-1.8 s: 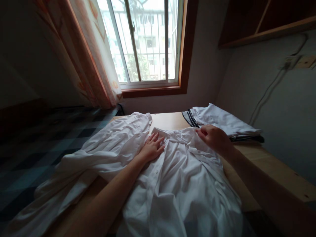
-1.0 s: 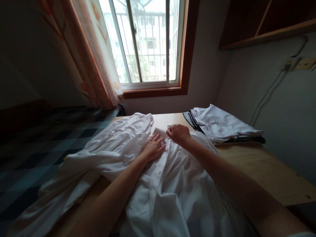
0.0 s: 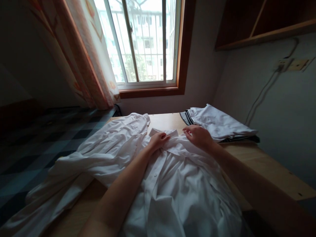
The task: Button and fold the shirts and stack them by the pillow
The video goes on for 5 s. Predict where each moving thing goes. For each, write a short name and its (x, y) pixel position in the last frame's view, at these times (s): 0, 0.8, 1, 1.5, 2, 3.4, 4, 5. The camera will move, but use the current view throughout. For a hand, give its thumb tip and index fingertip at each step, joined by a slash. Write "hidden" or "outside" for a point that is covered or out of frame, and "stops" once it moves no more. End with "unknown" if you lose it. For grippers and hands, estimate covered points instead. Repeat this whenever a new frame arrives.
white button-up shirt: (177, 181) (183, 174) (183, 174) (181, 178) (178, 178) (175, 177) (175, 176) (171, 171)
left hand: (170, 136)/(165, 141) (163, 129)/(160, 135) (163, 128)/(161, 134) (167, 132)/(166, 137) (166, 132)/(166, 136) (156, 132)/(156, 131) (157, 134)/(152, 136) (151, 127)/(149, 127)
right hand: (186, 134)/(183, 132) (198, 119)/(203, 123) (197, 120)/(201, 123) (181, 131)/(183, 131) (178, 132)/(180, 134) (181, 129)/(183, 131) (182, 129)/(184, 131) (181, 126)/(181, 127)

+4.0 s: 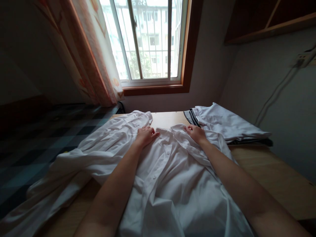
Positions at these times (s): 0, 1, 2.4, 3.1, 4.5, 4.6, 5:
white button-up shirt: (176, 178) (172, 172) (176, 176) (172, 178) (174, 174) stops
left hand: (159, 133)/(154, 135) (153, 125)/(150, 125) (170, 154)/(172, 147) (168, 152)/(178, 148) (163, 132)/(163, 133) (164, 134)/(163, 133) (173, 139)/(176, 139)
right hand: (185, 128)/(187, 130) (184, 125)/(184, 126) (197, 149)/(201, 153) (174, 159)/(177, 165) (184, 154)/(180, 143) (185, 154)/(180, 143) (181, 156)/(173, 153)

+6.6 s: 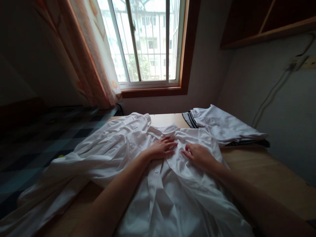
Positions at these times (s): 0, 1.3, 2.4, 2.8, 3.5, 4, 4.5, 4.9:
white button-up shirt: (173, 178) (171, 183) (172, 181) (171, 189) stops
left hand: (174, 153)/(178, 145) (177, 173)/(180, 155) (158, 148)/(158, 139) (156, 150)/(160, 146) (167, 161)/(162, 146) (161, 144)/(161, 142) (163, 145)/(162, 142) (163, 148)/(165, 146)
right hand: (183, 151)/(186, 154) (176, 143)/(176, 140) (177, 146)/(177, 137) (183, 153)/(183, 142) (168, 144)/(172, 136) (170, 144)/(170, 144) (170, 143)/(170, 146) (168, 146)/(168, 146)

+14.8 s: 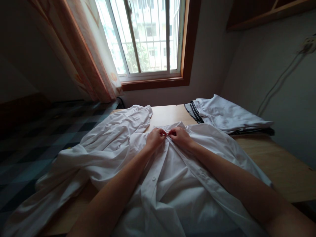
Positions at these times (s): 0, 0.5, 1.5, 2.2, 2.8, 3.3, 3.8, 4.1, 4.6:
left hand: (164, 135)/(166, 135) (167, 134)/(166, 136) (167, 133)/(165, 137) (161, 133)/(161, 135) (165, 135)/(166, 131) (166, 138)/(168, 132) (165, 138)/(169, 129) (173, 144)/(176, 136) (152, 129)/(153, 127)
right hand: (170, 135)/(167, 135) (171, 135)/(168, 135) (169, 139)/(169, 141) (172, 138)/(167, 136) (174, 135)/(171, 133) (176, 135)/(172, 136) (176, 132)/(178, 137) (183, 128)/(184, 123) (183, 125)/(183, 126)

